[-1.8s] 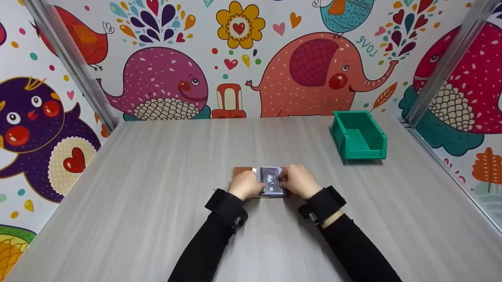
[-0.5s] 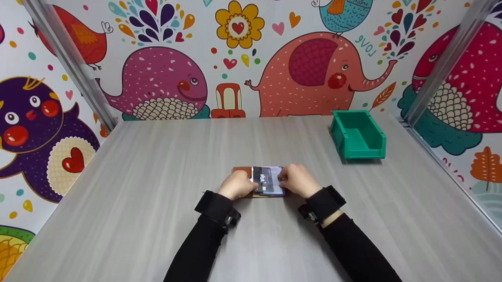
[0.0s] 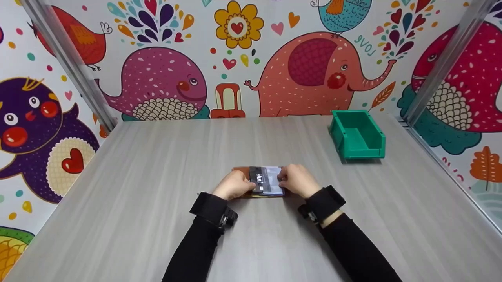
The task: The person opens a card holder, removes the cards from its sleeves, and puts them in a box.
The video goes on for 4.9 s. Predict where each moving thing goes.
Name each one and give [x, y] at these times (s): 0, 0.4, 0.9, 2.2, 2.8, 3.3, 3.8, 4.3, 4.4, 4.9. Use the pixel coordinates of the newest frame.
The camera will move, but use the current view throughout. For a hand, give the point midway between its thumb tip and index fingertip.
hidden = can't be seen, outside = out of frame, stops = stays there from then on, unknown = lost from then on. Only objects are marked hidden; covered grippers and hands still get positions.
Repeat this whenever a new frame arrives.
black VIP card: [259, 180] [257, 180] [257, 179] [252, 171] [255, 165] [260, 164] [264, 163] stops
left hand: [250, 191] [249, 191] [247, 190] [243, 184] [246, 180] [251, 179] [255, 179] stops
right hand: [279, 185] [280, 185] [280, 185] [281, 185] [283, 173] [283, 169] [277, 176] stops

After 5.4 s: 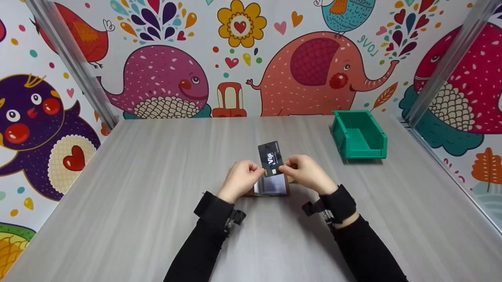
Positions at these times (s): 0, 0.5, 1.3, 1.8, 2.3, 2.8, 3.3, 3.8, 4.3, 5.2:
black VIP card: [271, 158] [279, 153] [294, 145] [313, 143] [329, 139] [339, 138] [352, 136] [364, 133] [365, 133] [361, 131]
left hand: [260, 176] [246, 173] [235, 184] stops
right hand: [283, 175] [291, 169] [305, 161] [321, 159] [336, 156] [347, 154] [358, 150] [370, 148] [371, 148] [368, 145]

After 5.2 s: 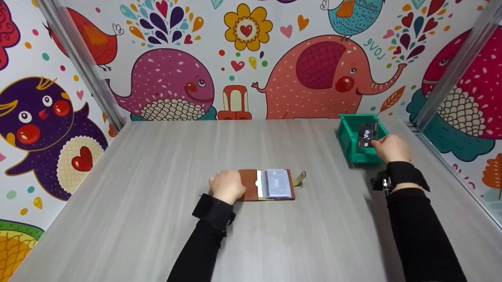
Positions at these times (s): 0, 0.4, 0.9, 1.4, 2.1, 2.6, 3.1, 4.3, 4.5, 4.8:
black VIP card: [367, 136] [357, 145] stops
right hand: [374, 149] [375, 149] [374, 149] [368, 148] [348, 149] [331, 154] [314, 161] [292, 173] [289, 173] [286, 174]

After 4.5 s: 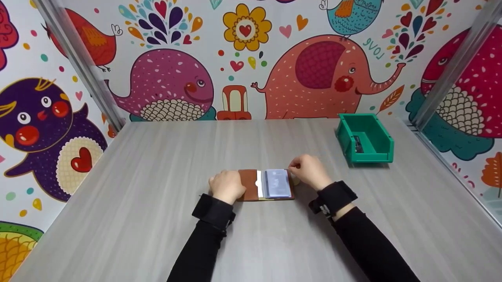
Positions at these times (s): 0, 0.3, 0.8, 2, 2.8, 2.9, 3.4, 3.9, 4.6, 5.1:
left hand: [240, 189] [240, 190] [240, 190] [241, 189] [241, 190] [241, 190] [241, 189] [256, 184] [272, 190] [270, 193]
right hand: [289, 173] [286, 173] [283, 174] [280, 180] [277, 183] stops

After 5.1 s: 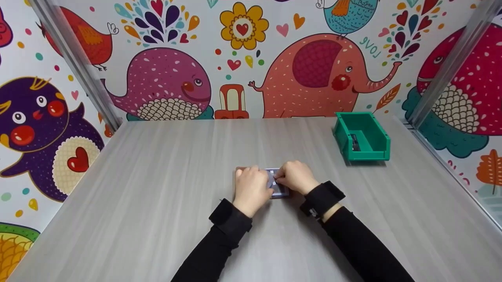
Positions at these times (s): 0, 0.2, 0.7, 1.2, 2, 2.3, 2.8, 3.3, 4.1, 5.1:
left hand: [268, 191] [268, 190] [264, 189] [263, 187] [261, 187] [258, 187] [251, 187] [244, 188] [239, 191] [239, 192]

